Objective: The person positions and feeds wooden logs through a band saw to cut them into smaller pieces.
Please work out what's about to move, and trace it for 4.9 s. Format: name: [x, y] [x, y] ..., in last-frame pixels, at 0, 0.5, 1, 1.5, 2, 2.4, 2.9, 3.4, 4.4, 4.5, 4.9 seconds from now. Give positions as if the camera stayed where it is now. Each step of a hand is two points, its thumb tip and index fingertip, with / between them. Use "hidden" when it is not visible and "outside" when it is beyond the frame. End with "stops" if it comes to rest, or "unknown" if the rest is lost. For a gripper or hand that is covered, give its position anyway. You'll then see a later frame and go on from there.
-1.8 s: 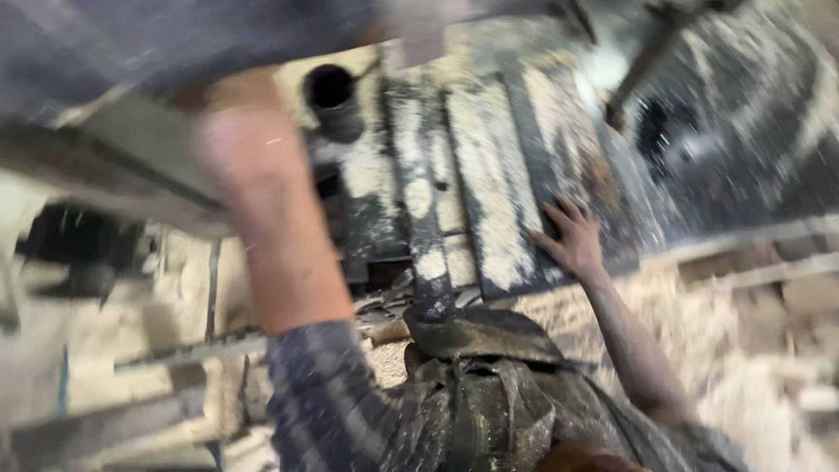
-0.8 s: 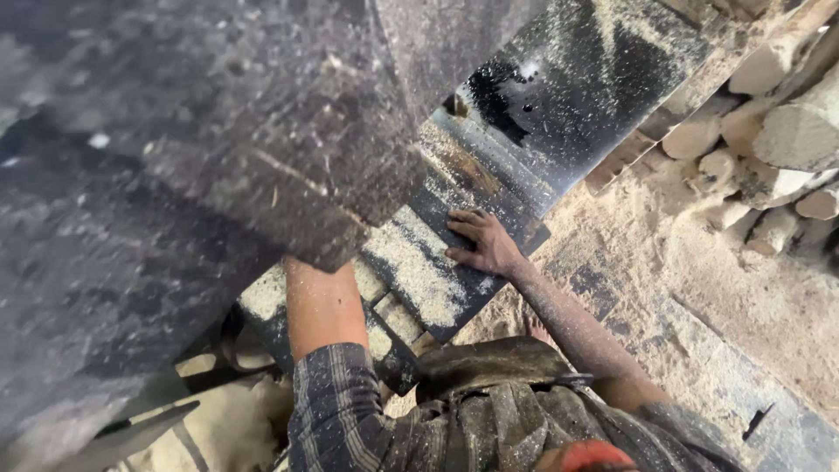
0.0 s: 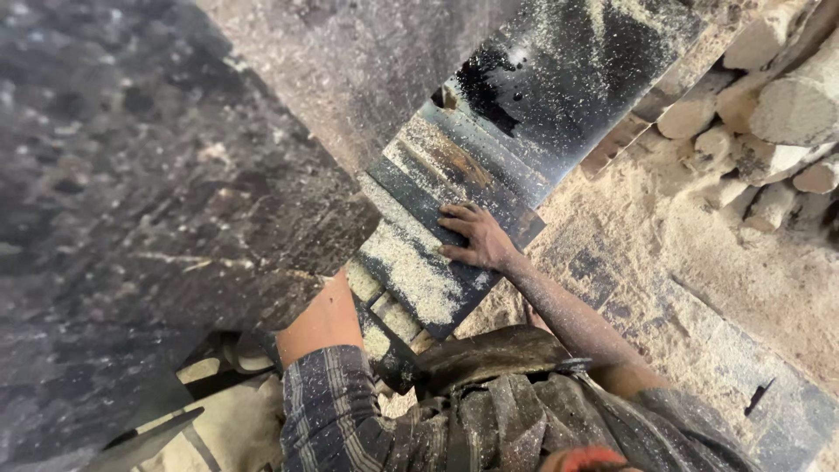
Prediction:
left hand: [267, 105]/[266, 92] [263, 92]/[259, 77] [342, 84]/[336, 66] [299, 266]/[270, 259] [354, 293]/[326, 285] [541, 308]/[538, 283] [553, 305]/[533, 307] [545, 319]/[533, 315] [432, 339]/[431, 332] [418, 349]/[416, 340] [368, 380]/[367, 365]
right hand: [441, 253]/[441, 219] [446, 246]/[445, 214] [444, 228]/[441, 199] [463, 200]/[462, 174] [505, 271]/[506, 256] [620, 376]/[619, 383] [604, 367]/[608, 377] [582, 322]/[581, 310] [471, 276]/[475, 277] [474, 284]/[479, 283] [442, 304]/[450, 299]

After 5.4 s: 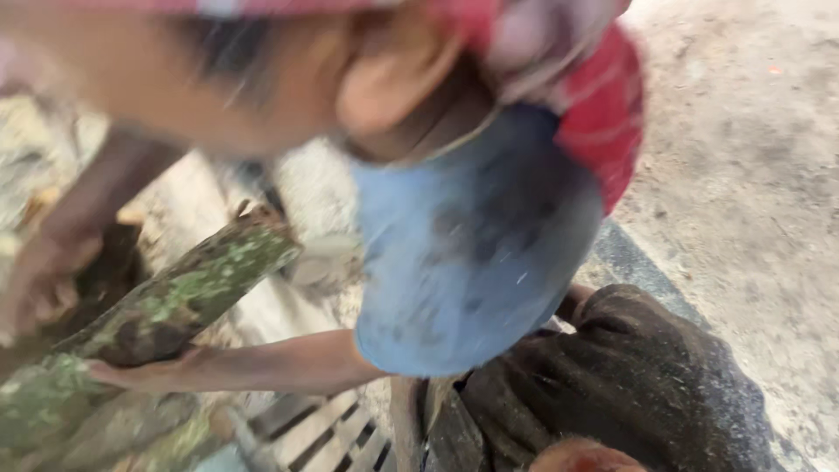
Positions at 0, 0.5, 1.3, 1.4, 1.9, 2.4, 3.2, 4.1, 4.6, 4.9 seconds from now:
thin lichen-spotted log with orange patch: hidden [248, 123] [350, 6] [354, 13] [387, 87] [458, 160] [469, 194] [449, 192] [404, 192] [372, 191]
left hand: [432, 302]/[424, 283] [504, 237]/[497, 226] [527, 140]/[511, 136] [520, 133]/[504, 126] [477, 165]/[476, 165] [574, 181]/[572, 171] [621, 193]/[603, 190] [592, 187]/[577, 187] [537, 193]/[538, 187] [491, 189]/[495, 188]
right hand: [476, 238]/[482, 230] [508, 183]/[513, 172] [410, 66]/outside [409, 67]/outside [484, 165]/[464, 115] [599, 191]/[538, 149] [637, 215]/[560, 164] [608, 202]/[532, 160] [550, 205]/[488, 161] [499, 205]/[445, 164]

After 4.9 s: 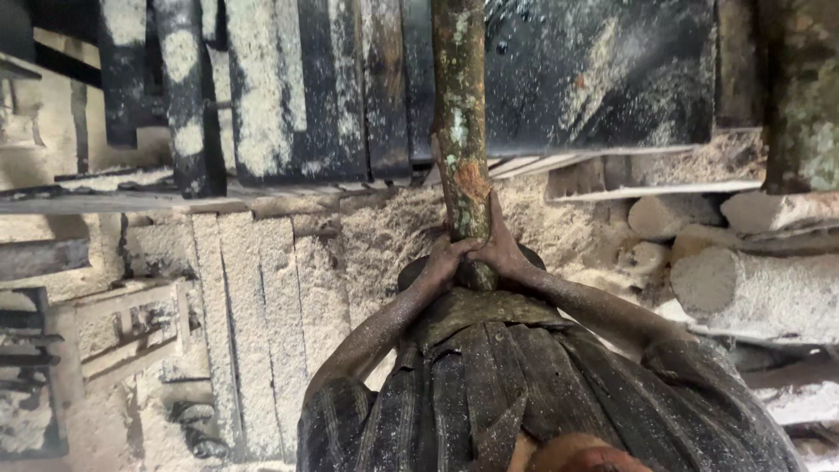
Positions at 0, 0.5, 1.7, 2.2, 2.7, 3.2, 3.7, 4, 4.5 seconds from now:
thin lichen-spotted log with orange patch: [461, 125] [458, 55] hidden [556, 83] [504, 221] [482, 284] [487, 271] [485, 249] [473, 198]
left hand: [476, 242]/[475, 242] [472, 164]/[467, 169] [399, 125]/[371, 100] [452, 171]/[439, 148] [503, 354]/[488, 319] [487, 470]/[472, 412] [485, 450]/[473, 393] [480, 427]/[467, 373] [467, 351]/[462, 323]
right hand: [463, 256]/[494, 189] [460, 164]/[495, 102] [557, 26]/[586, 7] [548, 128]/[589, 70] [492, 307]/[527, 245] [503, 447]/[511, 360] [503, 428]/[514, 344] [502, 402]/[512, 322] [482, 329]/[492, 249]

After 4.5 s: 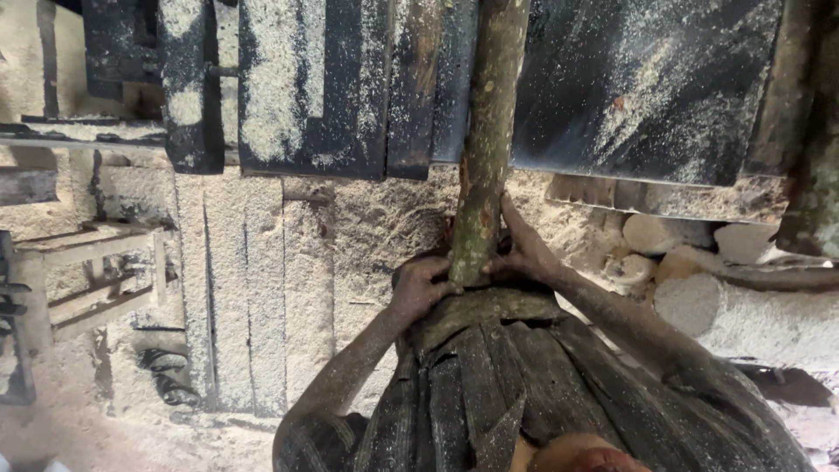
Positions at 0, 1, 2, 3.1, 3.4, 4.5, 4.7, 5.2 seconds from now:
thin lichen-spotted log with orange patch: [490, 131] [481, 15] hidden [474, 185] [463, 202] [419, 70] [415, 29] outside
thin dark strip: hidden hidden [385, 132] hidden hidden [375, 22] stops
left hand: [462, 292]/[460, 264] [468, 90]/[463, 75] [389, 291]/[383, 270] [462, 348]/[455, 307] [453, 368]/[448, 328] [395, 243]/[391, 216] [386, 187]/[389, 167] outside
right hand: [482, 269]/[503, 188] [486, 64]/outside [469, 149]/[468, 145] [435, 305]/[484, 240] [430, 325]/[477, 258] [418, 233]/[433, 147] [417, 184]/[428, 99] [602, 85]/[666, 67]

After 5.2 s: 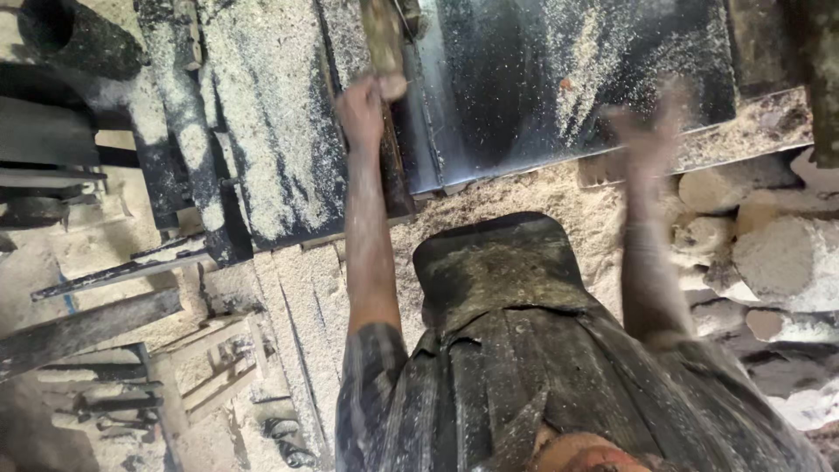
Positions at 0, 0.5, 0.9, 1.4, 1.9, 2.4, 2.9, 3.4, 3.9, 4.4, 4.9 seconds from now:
thick green mossy log: [818, 66] outside [714, 65] [640, 62] [554, 135] [505, 208] [480, 194] [471, 137] [473, 94] [469, 70] [479, 102]
left hand: [373, 75]/[383, 83] [391, 94]/[376, 74] [391, 93]/[376, 79] [546, 104]/[508, 78] [531, 205]/[550, 204] [506, 292]/[524, 291] [519, 319]/[510, 274] [509, 264]/[496, 230] [504, 219]/[488, 198] [496, 171]/[473, 157] [480, 89]/[460, 82]
right hand: [601, 112]/[661, 75] outside [685, 160]/[762, 130] [623, 79]/[657, 19] [543, 213]/[574, 148] [524, 327]/[552, 247] [494, 301]/[524, 222] [482, 245]/[522, 168] [487, 189]/[520, 110] [477, 146]/[515, 64] [471, 79]/[492, 15]

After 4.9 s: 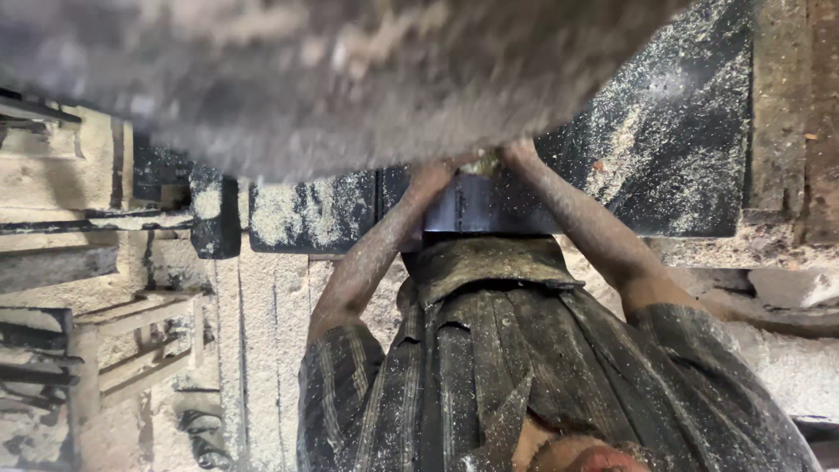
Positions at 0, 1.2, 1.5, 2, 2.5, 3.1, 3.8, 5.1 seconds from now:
thick green mossy log: [480, 161] [579, 91] [606, 71] [534, 211] [479, 225] [476, 163] [484, 109] outside
left hand: [484, 149]/[466, 136] [382, 161]/[352, 143] [388, 178]/[361, 158] [530, 324]/[506, 252] [480, 355]/[455, 301] [474, 293]/[456, 249] [482, 187]/[462, 152] [377, 130]/[357, 116]
right hand: [477, 136]/[511, 87] outside [644, 40]/[669, 17] [520, 244]/[567, 189] [467, 343]/[510, 285] [461, 280]/[505, 222] [473, 178]/[517, 122] outside

